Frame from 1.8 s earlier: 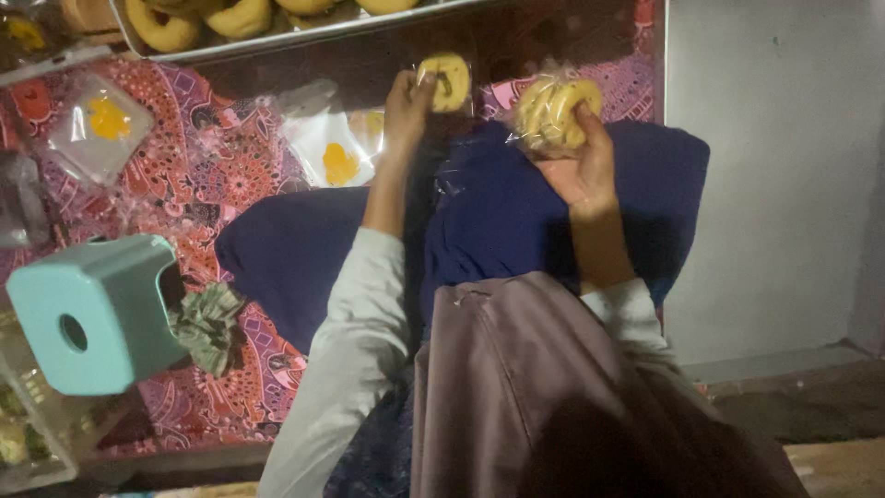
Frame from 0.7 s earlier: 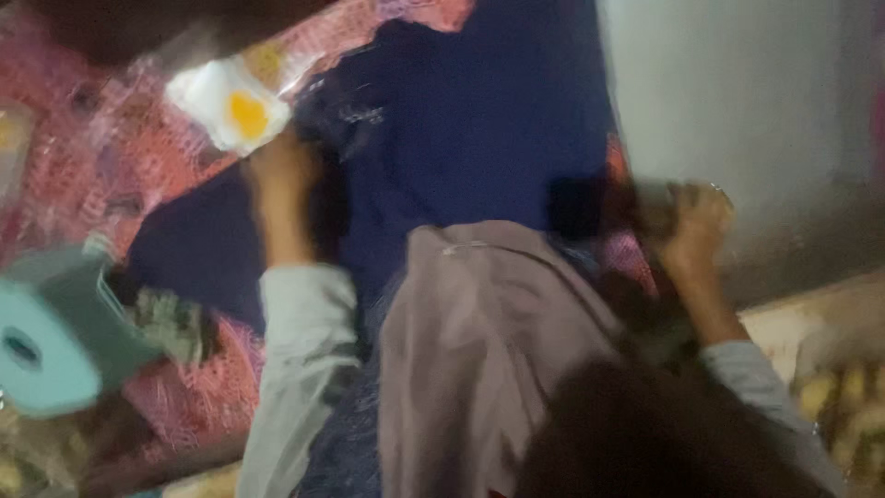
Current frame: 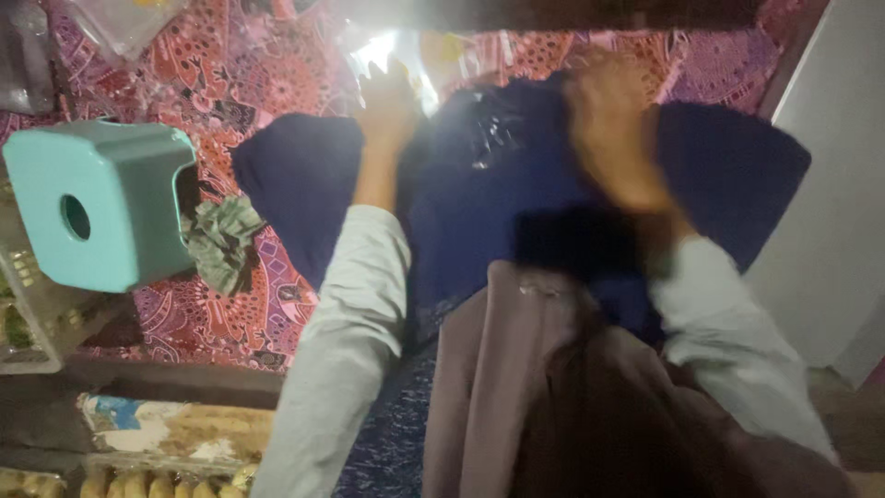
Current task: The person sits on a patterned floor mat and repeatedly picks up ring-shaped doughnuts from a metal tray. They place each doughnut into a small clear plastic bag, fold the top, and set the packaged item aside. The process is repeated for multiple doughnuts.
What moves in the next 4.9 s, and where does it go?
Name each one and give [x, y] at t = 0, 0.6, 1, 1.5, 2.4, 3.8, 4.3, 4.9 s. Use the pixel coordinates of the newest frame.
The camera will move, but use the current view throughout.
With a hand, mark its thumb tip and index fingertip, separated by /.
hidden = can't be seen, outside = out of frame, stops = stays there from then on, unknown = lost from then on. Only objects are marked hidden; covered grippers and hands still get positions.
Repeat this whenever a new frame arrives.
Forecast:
clear plastic bag with yellow logo: hidden hidden [643, 38] [757, 19] [457, 29] hidden [454, 53] [454, 53]
clear plastic bag with yellow logo: hidden hidden hidden hidden hidden hidden [395, 40] [455, 78]
left hand: [416, 90]/[392, 58] [452, 179]/[435, 164] [457, 184]/[460, 170] [532, 168]/[530, 163] [394, 52]/[399, 62] [505, 26]/[512, 15] [425, 77]/[426, 57] [449, 76]/[450, 65]
right hand: [577, 89]/[580, 70] [539, 67]/[554, 56] [658, 44]/[664, 35] [755, 33]/[756, 20] [478, 29]/[481, 25] outside [602, 13]/[598, 11] [529, 56]/outside

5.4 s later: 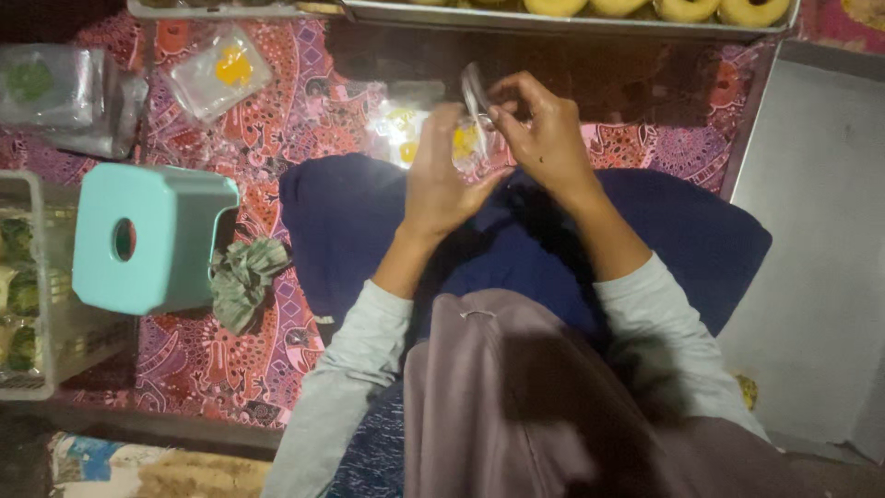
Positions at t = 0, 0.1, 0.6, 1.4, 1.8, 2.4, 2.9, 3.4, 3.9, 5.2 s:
clear plastic bag with yellow logo: [476, 104] [481, 118] [456, 150] [443, 139] [384, 95] [322, 83] [384, 114] [356, 207] [362, 263] [364, 245]
ring doughnut with chocolate topping: hidden hidden hidden hidden hidden outside [398, 114] [364, 209] [364, 269] [364, 245]
left hand: [484, 155]/[451, 110] [473, 149]/[464, 124] [444, 147]/[446, 135] [417, 115]/[411, 103] [364, 103]/[338, 73] [263, 84]/[290, 60] [339, 106]/[372, 76] [368, 226]/[362, 212] [336, 241]/[337, 229] [341, 256]/[343, 266]
right hand: [496, 110]/[494, 94] [492, 115]/[489, 93] [471, 145]/[469, 134] [461, 127]/[456, 107] [410, 143]/[390, 117] outside [394, 145]/[416, 78] [385, 214]/[378, 190] [350, 253]/[337, 238] [385, 230]/[394, 231]

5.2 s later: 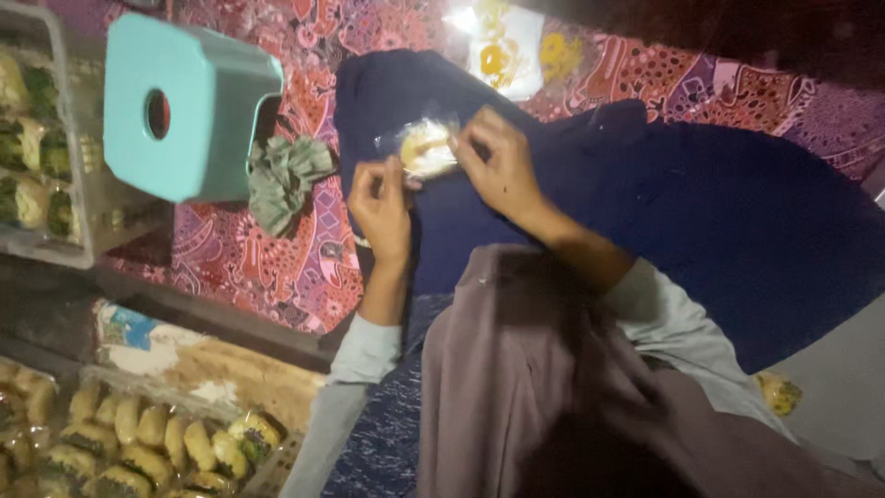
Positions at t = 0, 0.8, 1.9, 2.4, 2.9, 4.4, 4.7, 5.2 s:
clear plastic bag with yellow logo: [427, 148] [660, 66] [636, 85] stops
ring doughnut with chocolate topping: [427, 148] [663, 66] [636, 85] stops
clear plastic bag with yellow logo: hidden hidden [515, 77] outside outside [432, 145] [405, 179] [425, 164]
ring doughnut with chocolate topping: hidden hidden hidden hidden outside [427, 153] [405, 190] [423, 174]
left hand: [401, 156]/[400, 168] [444, 9]/[443, 8] [501, 55]/[505, 40] outside outside [408, 145]/[413, 135] [378, 133]/[385, 122] [386, 144]/[393, 131]
right hand: [455, 136]/[466, 139] [585, 39]/[600, 8] [550, 90]/[540, 56] outside outside [445, 151]/[458, 132] [409, 165]/[411, 151] [468, 73]/[463, 31]

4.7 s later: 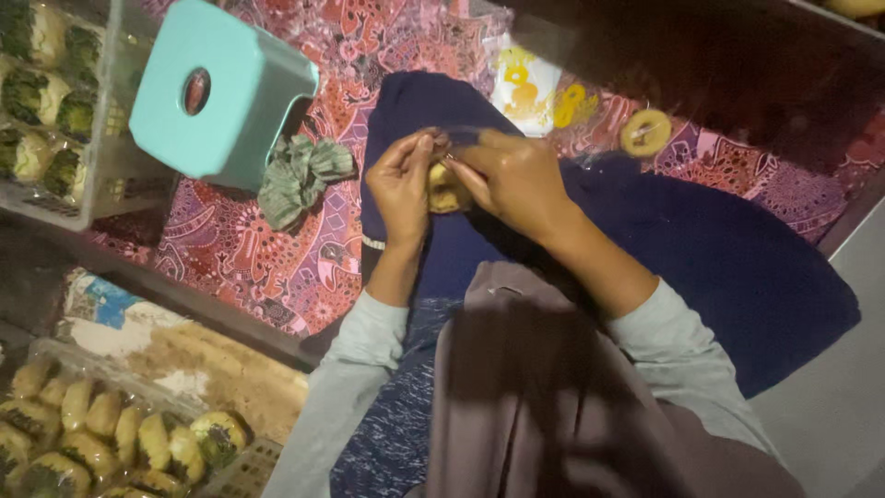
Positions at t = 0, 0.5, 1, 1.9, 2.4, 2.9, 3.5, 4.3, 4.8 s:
clear plastic bag with yellow logo: [447, 177] [468, 165] [473, 145] [461, 168] [454, 171] [537, 145] [658, 140] [673, 113] [673, 113]
ring doughnut with chocolate topping: [445, 187] [465, 174] [471, 156] [461, 173] [455, 176] [537, 143] [658, 140] [673, 113] [673, 113]
clear plastic bag with yellow logo: hidden hidden hidden hidden hidden hidden [577, 129] [675, 20] outside
left hand: [425, 133]/[431, 126] [434, 142]/[441, 132] [440, 139]/[448, 132] [431, 143]/[412, 116] [409, 154]/[411, 155] [514, 154]/[508, 154] [591, 114]/[592, 112] [643, 95]/[654, 81] outside
right hand: [455, 162]/[458, 150] [520, 87]/[523, 51] [519, 63]/[511, 17] [482, 165]/[474, 136] [470, 137]/[472, 138] [540, 140]/[552, 126] [672, 123]/[714, 113] [641, 79]/[674, 21] unknown

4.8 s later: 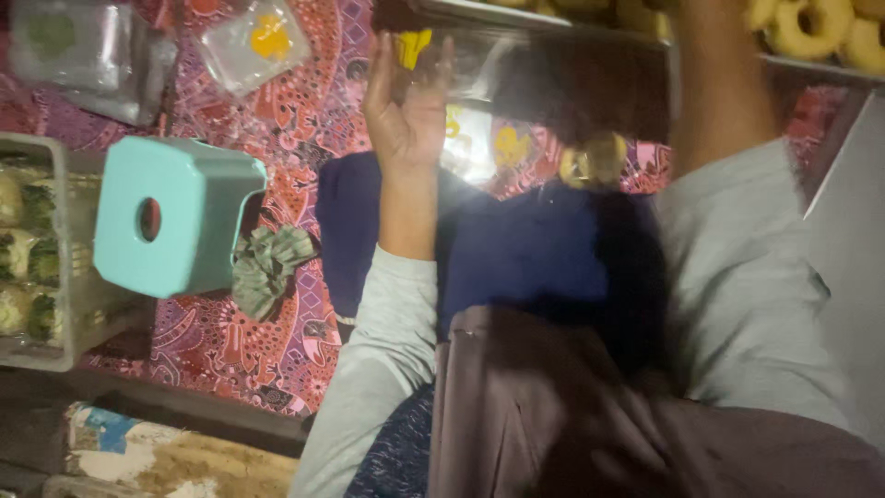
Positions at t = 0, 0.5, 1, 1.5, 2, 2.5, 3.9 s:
clear plastic bag with yellow logo: [429, 58] [414, 75] [416, 79] [409, 99] [436, 103] [419, 168] [405, 235]
ring doughnut with chocolate topping: hidden outside [462, 124] [436, 108] [448, 112] [425, 173] [404, 248]
left hand: [388, 62]/[388, 43] [358, 70]/[391, 53] [365, 90]/[400, 41] [397, 113]/[432, 76] [450, 162]/[393, 128] [456, 220]/[436, 193] [374, 243]/[371, 226]

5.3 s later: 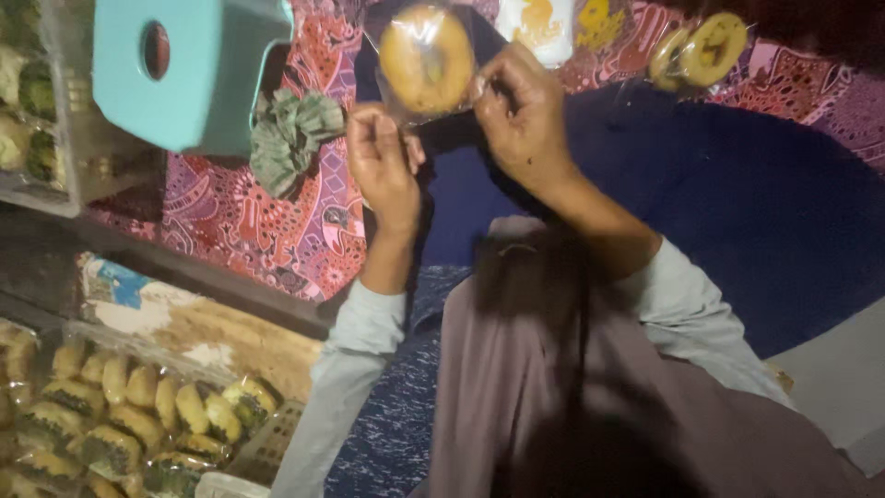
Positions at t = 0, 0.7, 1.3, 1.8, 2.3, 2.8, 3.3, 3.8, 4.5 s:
clear plastic bag with yellow logo: [426, 62] [678, 65] [696, 61] [854, 292] [779, 358] [755, 350] stops
ring doughnut with chocolate topping: [426, 59] [678, 65] [698, 59] [854, 292] [779, 358] [755, 350] stops
clear plastic bag with yellow logo: hidden hidden hidden [645, 5] [645, 5] [645, 5] [645, 5] outside outside
left hand: [384, 121]/[388, 126] [625, 56]/[624, 48] [650, 59]/[654, 56] [740, 94]/[712, 99] [681, 57]/outside [625, 56]/[628, 13] outside outside outside
right hand: [483, 94]/[488, 104] [685, 53]/[682, 49] [723, 50]/[737, 45] [883, 337]/outside [764, 347]/[785, 360] [740, 376]/[772, 393] [796, 342]/[800, 332] outside outside

